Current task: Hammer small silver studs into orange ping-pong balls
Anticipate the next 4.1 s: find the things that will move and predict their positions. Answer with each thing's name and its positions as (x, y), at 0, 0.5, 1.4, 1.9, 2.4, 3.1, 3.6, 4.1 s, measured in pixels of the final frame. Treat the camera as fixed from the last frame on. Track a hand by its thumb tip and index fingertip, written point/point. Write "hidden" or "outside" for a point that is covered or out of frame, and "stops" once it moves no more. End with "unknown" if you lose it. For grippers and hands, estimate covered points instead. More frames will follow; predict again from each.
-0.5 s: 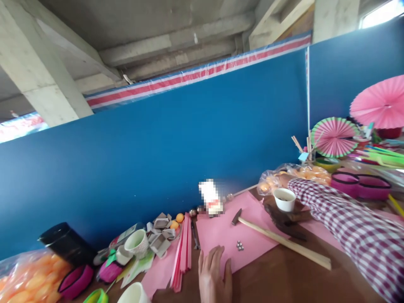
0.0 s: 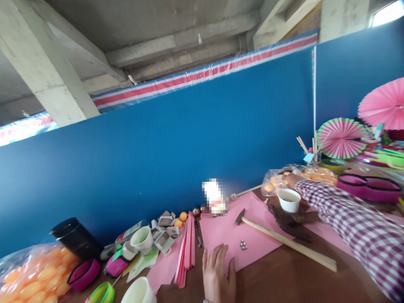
orange ping-pong ball: hidden hidden (252, 254) (241, 261) (242, 267) (241, 263) (239, 265) (232, 261)
left hand: (228, 261)/(228, 247) (228, 261)/(229, 247) (238, 271)/(235, 253) (243, 269)/(238, 250) (237, 267)/(231, 248) (239, 266)/(235, 251) (238, 263)/(234, 252) (229, 259)/(230, 254)

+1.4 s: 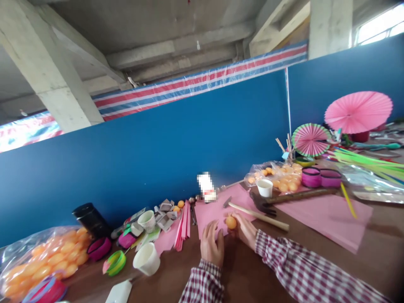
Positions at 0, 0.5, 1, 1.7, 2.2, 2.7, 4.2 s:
orange ping-pong ball: (231, 222) (222, 226) (223, 230) (223, 229) (222, 231) (217, 228) (218, 229)
white paper cup of studs: (265, 188) (265, 188) (265, 188) (265, 188) (265, 188) hidden (235, 211)
left hand: (220, 232)/(219, 222) (223, 231)/(221, 221) (220, 230)/(217, 220) (221, 231)/(220, 223) (221, 228)/(219, 224) (214, 225)/(216, 225) (213, 226)/(216, 224)
right hand: (233, 212)/(227, 216) (228, 225)/(221, 221) (225, 234)/(221, 224) (229, 236)/(221, 221) (249, 208)/(248, 194) unknown

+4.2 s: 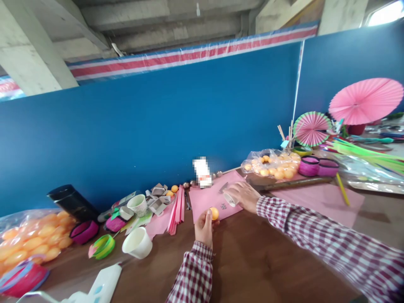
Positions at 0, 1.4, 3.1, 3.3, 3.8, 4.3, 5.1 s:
orange ping-pong ball: (214, 214) (214, 214) (213, 214) (213, 214) (213, 214) (217, 217) (219, 225)
white paper cup of studs: (231, 196) (237, 187) (261, 175) stops
left hand: (209, 211)/(212, 209) (210, 210)/(212, 209) (209, 211)/(213, 210) (209, 210)/(212, 209) (210, 211)/(213, 209) (217, 215)/(214, 210) (223, 230)/(212, 217)
right hand: (239, 200)/(223, 191) (240, 194)/(238, 177) (222, 201)/(219, 203) (224, 201)/(219, 203) (234, 205)/(225, 203) (237, 206)/(233, 206) (241, 205)/(238, 206)

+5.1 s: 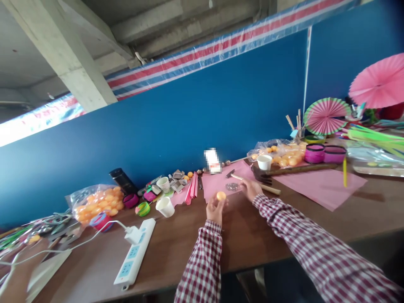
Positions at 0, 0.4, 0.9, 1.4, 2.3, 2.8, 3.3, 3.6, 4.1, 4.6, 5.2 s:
left hand: (223, 198)/(217, 191) (213, 196)/(214, 193) (213, 196)/(214, 191) (205, 195)/(215, 192) (216, 196)/(215, 193) (220, 197)/(216, 190) (221, 198)/(218, 190) (222, 198)/(218, 190) (223, 198)/(219, 191) (224, 198)/(221, 192) (224, 197)/(225, 195)
right hand: (242, 185)/(239, 185) (237, 186)/(236, 187) (229, 193)/(229, 194) (229, 194)/(229, 193) (229, 194)/(228, 194) (228, 195)/(227, 197) (227, 196)/(228, 198) (226, 197)/(227, 199) (227, 198)/(225, 197) stops

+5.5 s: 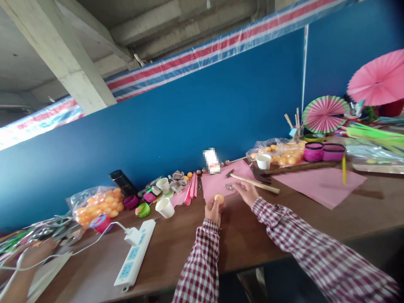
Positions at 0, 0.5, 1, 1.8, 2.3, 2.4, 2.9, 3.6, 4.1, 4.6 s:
left hand: (220, 196)/(221, 195) (216, 195)/(218, 196) (215, 195)/(219, 196) (223, 198)/(218, 192) (226, 200)/(219, 192) stops
right hand: (235, 184)/(233, 185) (239, 190)/(236, 191) (240, 192)/(239, 195) (229, 193)/(230, 195) (227, 196)/(227, 198) stops

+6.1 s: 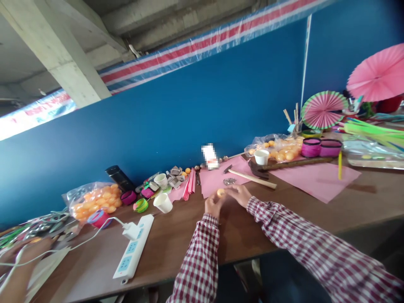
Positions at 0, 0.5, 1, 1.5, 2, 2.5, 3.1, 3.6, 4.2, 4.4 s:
left hand: (226, 197)/(222, 189) (221, 192)/(221, 190) (222, 193)/(221, 189) (219, 192)/(219, 188) stops
right hand: (225, 191)/(224, 191) (223, 197)/(221, 190) (223, 197)/(223, 190) (224, 195)/(223, 187) (239, 184)/(235, 181) (243, 181)/(238, 175) (247, 182)/(245, 178) (248, 181)/(246, 178) (251, 180)/(250, 180) (252, 179)/(249, 179)

